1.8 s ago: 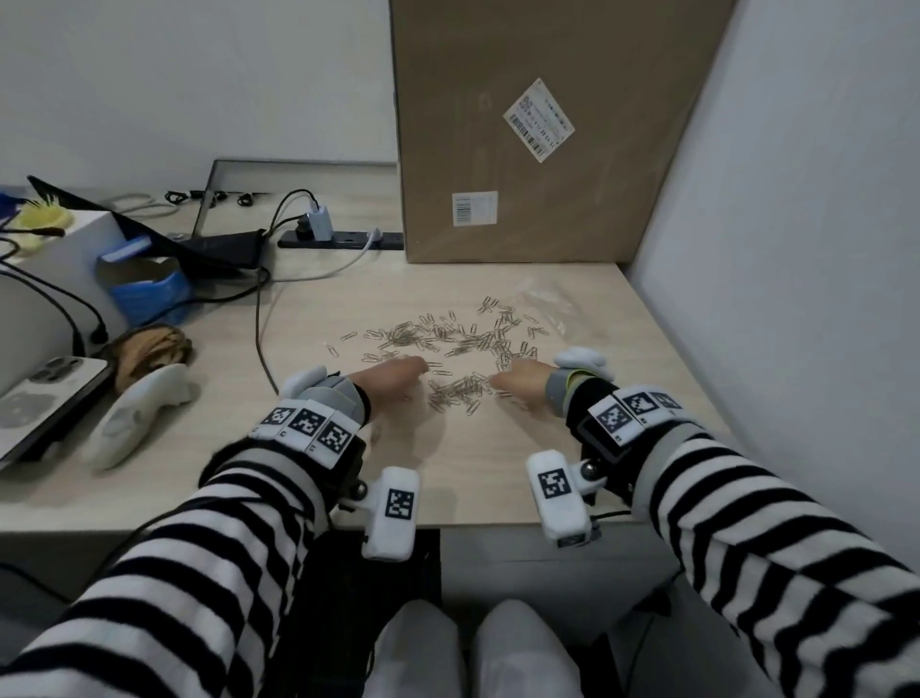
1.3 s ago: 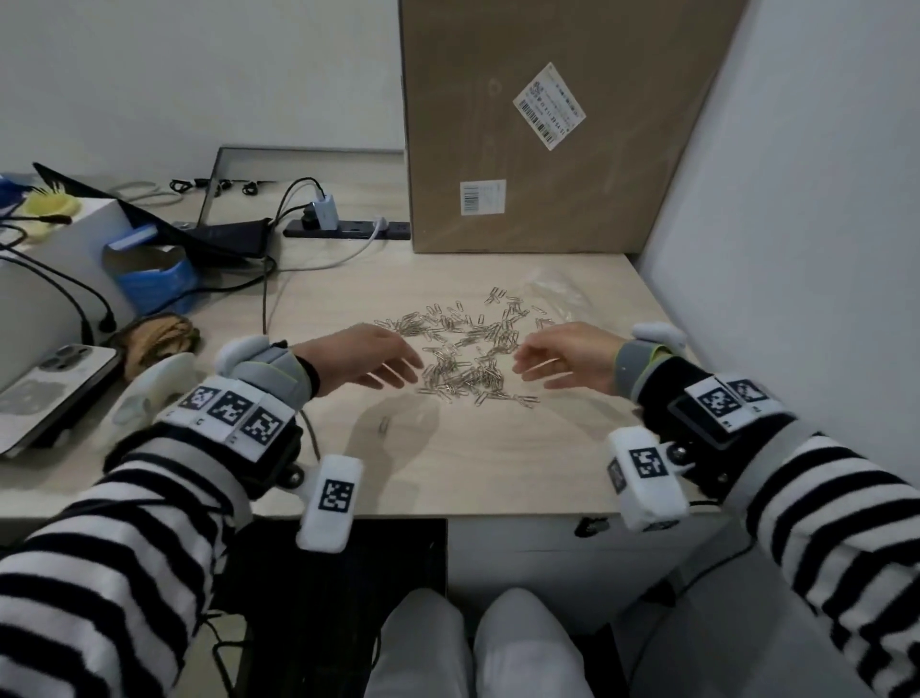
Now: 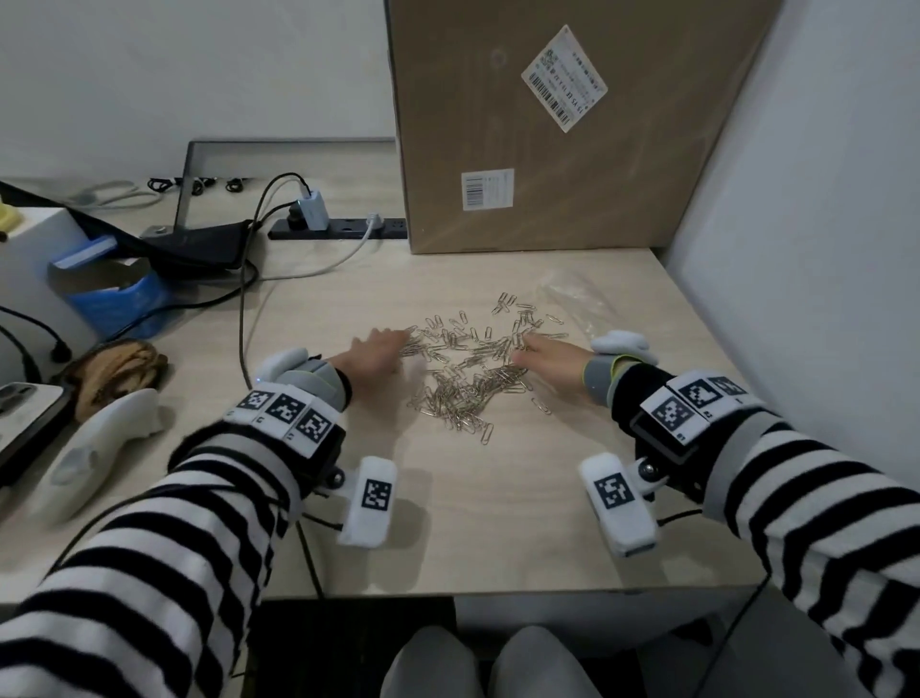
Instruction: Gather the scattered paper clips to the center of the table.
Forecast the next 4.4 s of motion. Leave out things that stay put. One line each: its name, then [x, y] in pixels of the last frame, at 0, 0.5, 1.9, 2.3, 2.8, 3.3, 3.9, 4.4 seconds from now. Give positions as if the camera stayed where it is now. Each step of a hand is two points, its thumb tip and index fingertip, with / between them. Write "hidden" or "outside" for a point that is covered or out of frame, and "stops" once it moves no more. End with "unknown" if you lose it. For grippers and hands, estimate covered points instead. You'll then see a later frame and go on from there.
pile of metal paper clips: [467, 371] [475, 371] [483, 376] [474, 383] [491, 377] [499, 379] [494, 366] [488, 372]
left hand: [412, 338]/[401, 341] [446, 305]/[438, 308] [492, 306]/[479, 318] [494, 337]/[492, 351] [454, 373]/[462, 381] [477, 392]/[492, 413] [510, 400]/[508, 416] [449, 401]/[445, 429]
right hand: [511, 352]/[520, 346] [563, 317]/[559, 317] [499, 312]/[491, 301] [514, 347]/[498, 336] [551, 385]/[553, 368] [570, 394]/[561, 413] [526, 391]/[517, 390] [508, 411]/[510, 429]

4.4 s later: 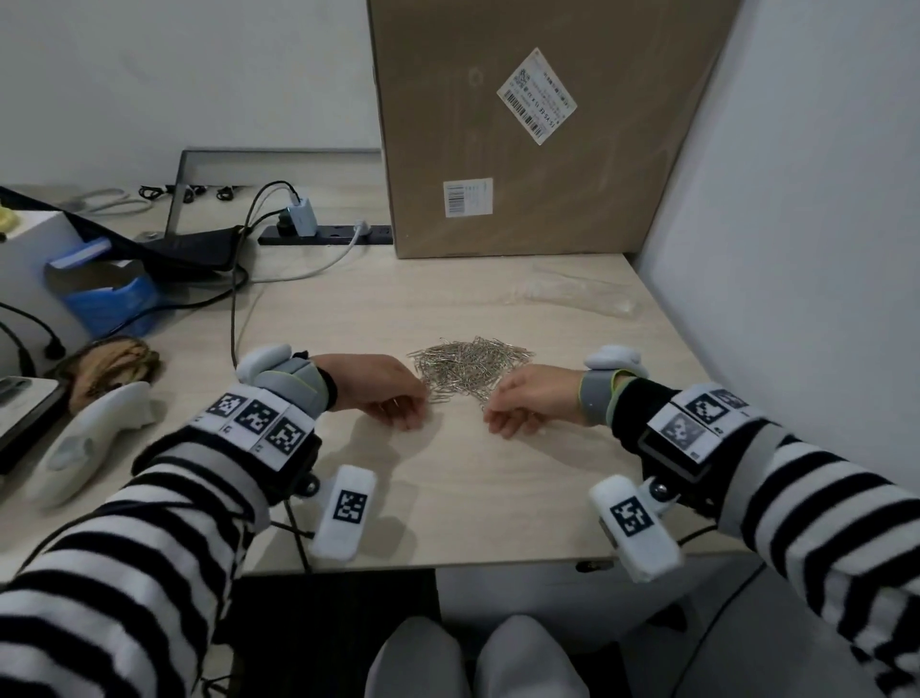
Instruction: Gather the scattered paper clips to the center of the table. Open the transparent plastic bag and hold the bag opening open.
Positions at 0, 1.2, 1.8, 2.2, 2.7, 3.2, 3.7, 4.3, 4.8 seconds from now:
transparent plastic bag: [575, 292] [548, 307] [509, 310] [502, 343] [515, 361] [496, 360] [377, 292] [429, 334] [432, 348]
left hand: [430, 392]/[426, 417] [471, 309]/[479, 330] [471, 304]/[473, 316] [475, 309]/[483, 326] [490, 334]/[500, 341] [489, 335]/[491, 327] [385, 283]/[383, 304] [429, 318]/[431, 328] [433, 327]/[436, 340]
right hand: [486, 401]/[487, 416] [589, 315]/[585, 320] [569, 339]/[555, 324] [512, 310]/[537, 335] [544, 344]/[547, 357] [515, 347]/[522, 352] [508, 319]/[515, 328] [485, 336]/[488, 338] [476, 373]/[485, 347]

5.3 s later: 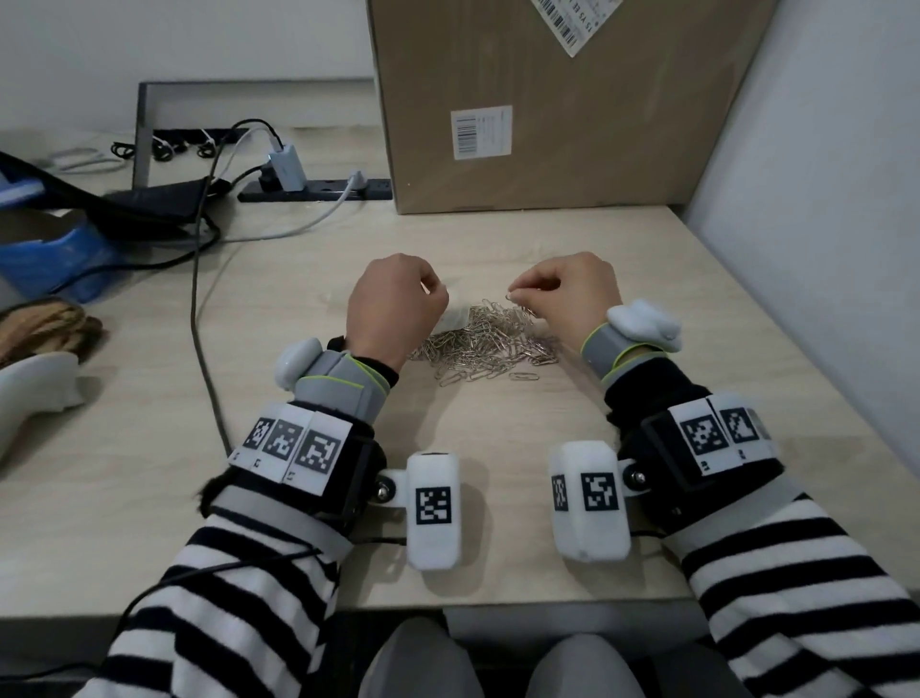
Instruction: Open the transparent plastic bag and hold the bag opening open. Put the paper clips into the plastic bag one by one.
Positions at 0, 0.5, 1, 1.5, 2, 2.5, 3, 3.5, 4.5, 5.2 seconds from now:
transparent plastic bag: [440, 309] [471, 310] [428, 304] [433, 309] [421, 312] [459, 318] [468, 281] [415, 239] [414, 288] [429, 311]
left hand: [440, 285]/[442, 301] [466, 291]/[476, 311] [413, 279]/[433, 294] [426, 284]/[438, 301] [458, 291]/[474, 306] [469, 297]/[485, 313] [460, 246]/[476, 238] [388, 235]/[403, 221] [429, 283]/[451, 273] [467, 293]/[485, 293]
right hand: [511, 293]/[508, 288] [479, 279]/[478, 278] [461, 350]/[476, 315] [487, 322]/[478, 313] [496, 266]/[490, 258] [480, 278]/[472, 280] [491, 261]/[501, 264] [492, 275]/[491, 279] [493, 300]/[492, 288] [492, 302]/[491, 299]

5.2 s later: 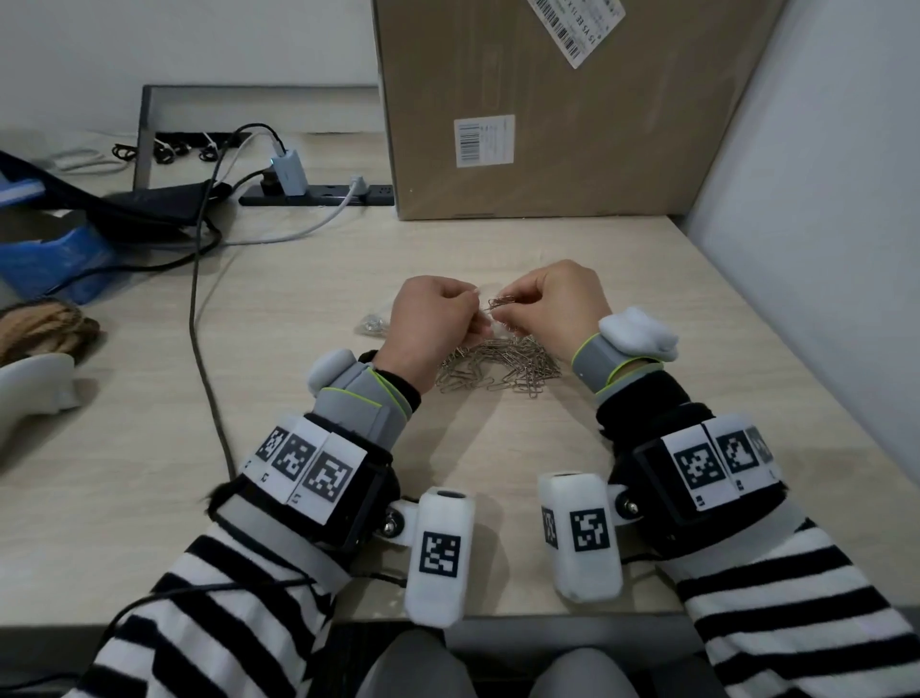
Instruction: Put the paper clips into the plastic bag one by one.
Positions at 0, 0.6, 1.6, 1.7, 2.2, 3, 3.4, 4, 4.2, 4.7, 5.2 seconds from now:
transparent plastic bag: [431, 317] [436, 313] [454, 271] [456, 271] [458, 271] [454, 296] [468, 301] [464, 309] [478, 298] [460, 272] [433, 261]
left hand: [470, 300]/[488, 299] [473, 290]/[490, 303] [447, 271]/[447, 254] [449, 273]/[447, 255] [449, 275]/[449, 249] [487, 298]/[495, 273] [474, 281]/[474, 265] [493, 291]/[504, 286] [473, 278]/[485, 270] [450, 251]/[452, 235] [415, 236]/[419, 219]
right hand: [495, 309]/[493, 306] [502, 288]/[474, 272] [476, 372]/[477, 332] [488, 363]/[484, 337] [505, 340]/[493, 333] [506, 259]/[511, 246] [500, 288]/[499, 276] [501, 279]/[488, 275] [505, 268]/[486, 258] [510, 261]/[498, 273] [450, 384]/[437, 331]

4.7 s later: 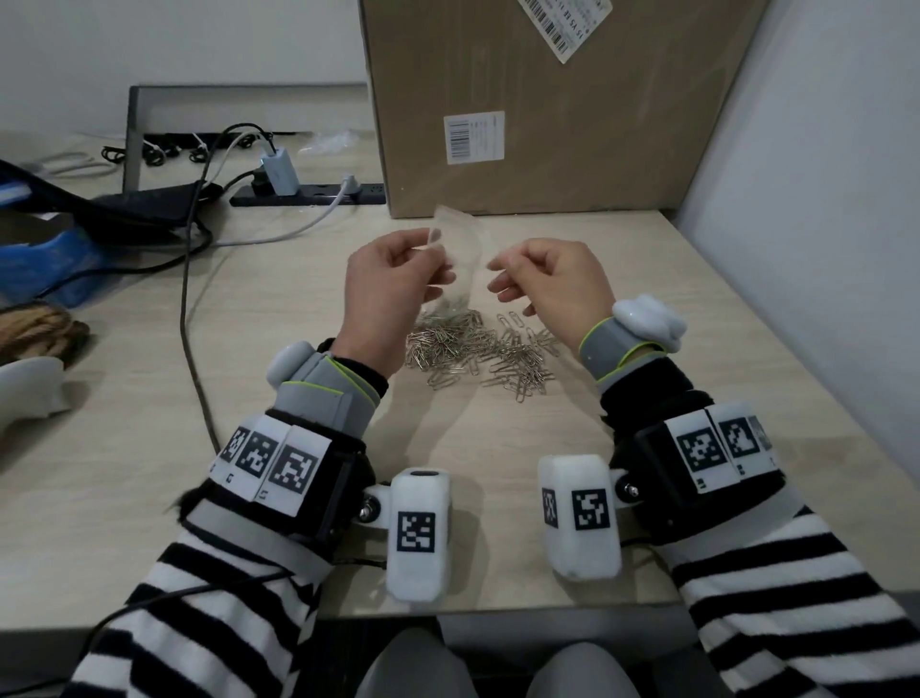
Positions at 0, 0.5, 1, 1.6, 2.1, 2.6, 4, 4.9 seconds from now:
pile of metal paper clips: [492, 351] [492, 351] [492, 351] [492, 351] [492, 351] [492, 351] [479, 364] [504, 365]
transparent plastic bag: [450, 269] [423, 258] [439, 275] [449, 296] [463, 323] [465, 311] [339, 278] [335, 283]
left hand: [439, 248]/[442, 233] [404, 234]/[408, 217] [424, 258]/[432, 238] [444, 271]/[452, 253] [484, 300]/[496, 286] [467, 284]/[476, 269] [322, 235]/[326, 218] [315, 243]/[322, 226]
right hand: [500, 257]/[488, 269] [443, 381]/[429, 329] [480, 350]/[463, 348] [509, 258]/[506, 248] [506, 292]/[495, 291] [496, 275]/[517, 273] [418, 321]/[417, 328] [434, 311]/[427, 322]

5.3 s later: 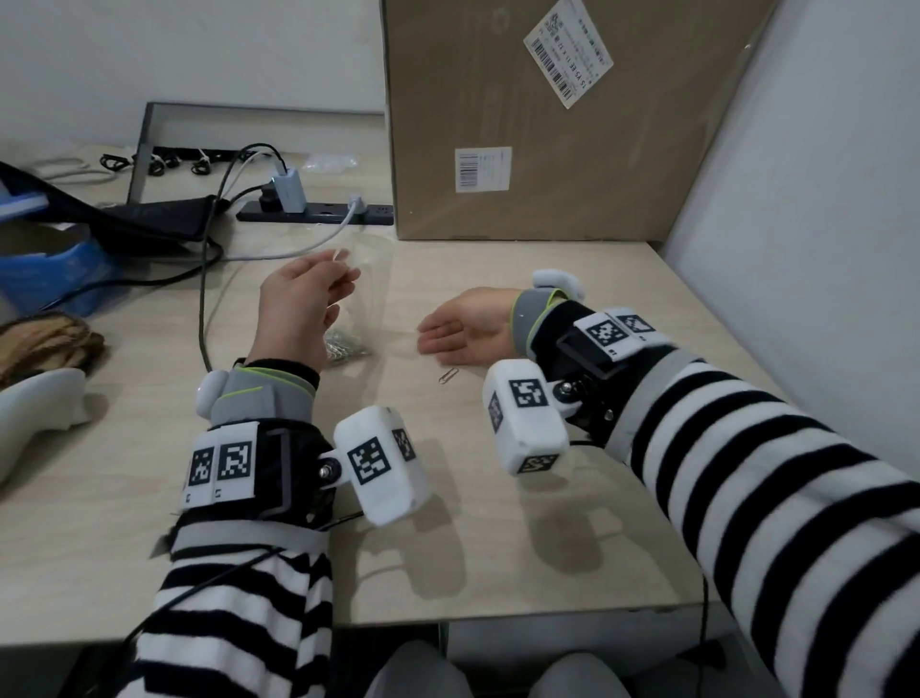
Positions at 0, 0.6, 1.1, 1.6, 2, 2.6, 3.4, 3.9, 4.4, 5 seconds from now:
pile of metal paper clips: [518, 387] [516, 392] [518, 365] [524, 377] [527, 384] [525, 373] [525, 373] [524, 378] stops
transparent plastic bag: [359, 299] [372, 297] [377, 294] [398, 298] [386, 292] [400, 303] [442, 319] [442, 327] [444, 328] [450, 335]
left hand: [341, 263]/[347, 247] [357, 268]/[365, 257] [364, 273]/[375, 261] [390, 276]/[400, 268] [374, 267]/[381, 257] [394, 272]/[401, 267] [439, 308]/[448, 303] [442, 312]/[450, 316] [451, 314]/[455, 320] [457, 318]/[460, 324]
right hand: [425, 325]/[415, 336] [423, 359]/[421, 365] [443, 309]/[428, 300] [485, 357]/[467, 340] [451, 359]/[435, 334] [480, 325]/[478, 307] [529, 316]/[521, 302] [530, 342]/[515, 342] [515, 376]/[522, 340] [515, 357]/[512, 343]

